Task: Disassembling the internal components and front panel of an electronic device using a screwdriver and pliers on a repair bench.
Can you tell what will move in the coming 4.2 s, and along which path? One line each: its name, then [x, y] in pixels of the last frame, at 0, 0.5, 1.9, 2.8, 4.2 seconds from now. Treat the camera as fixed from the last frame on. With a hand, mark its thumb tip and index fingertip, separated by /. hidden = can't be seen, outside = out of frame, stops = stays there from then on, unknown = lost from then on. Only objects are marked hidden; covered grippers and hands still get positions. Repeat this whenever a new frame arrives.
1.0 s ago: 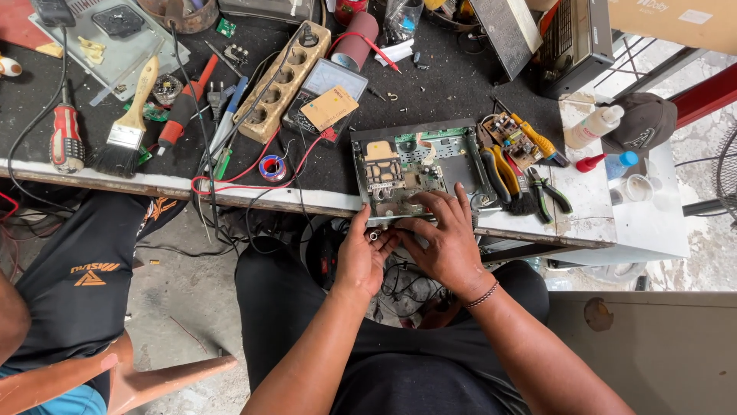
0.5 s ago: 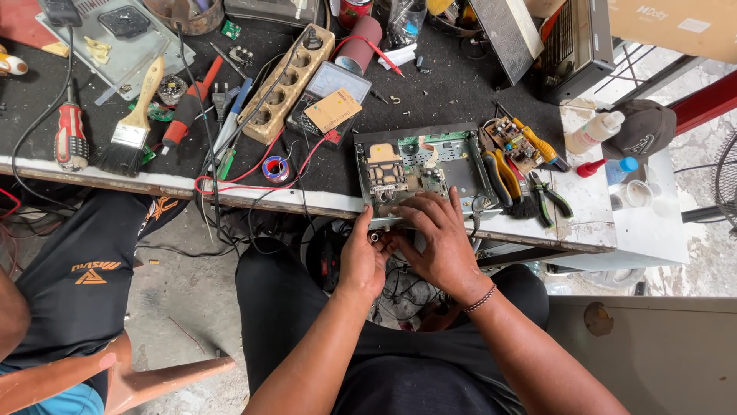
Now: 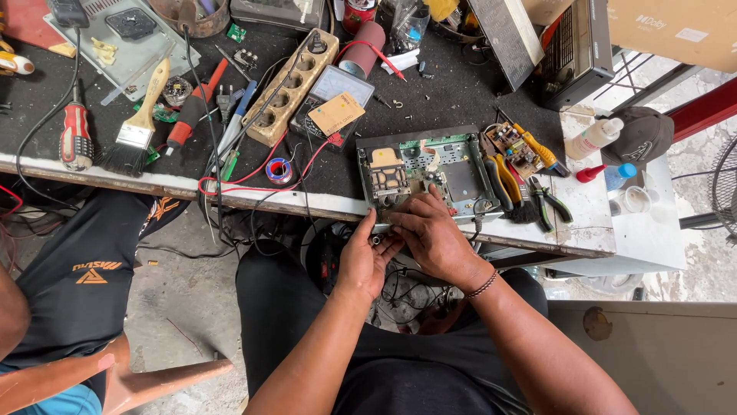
silver metal front panel: [435, 221] [436, 221] [437, 222] [440, 225] [461, 262]
small metal nuts and washers: [375, 240] [376, 239] [383, 241] [394, 248] hidden
left hand: [375, 207]/[382, 217] [375, 204]/[382, 216] [371, 206]/[385, 221] [360, 218]/[398, 229] [423, 274]/[434, 270]
right hand: [394, 227]/[385, 221] [398, 228]/[385, 224] [409, 230]/[383, 228] [416, 236]/[399, 231] [505, 255]/[494, 248]

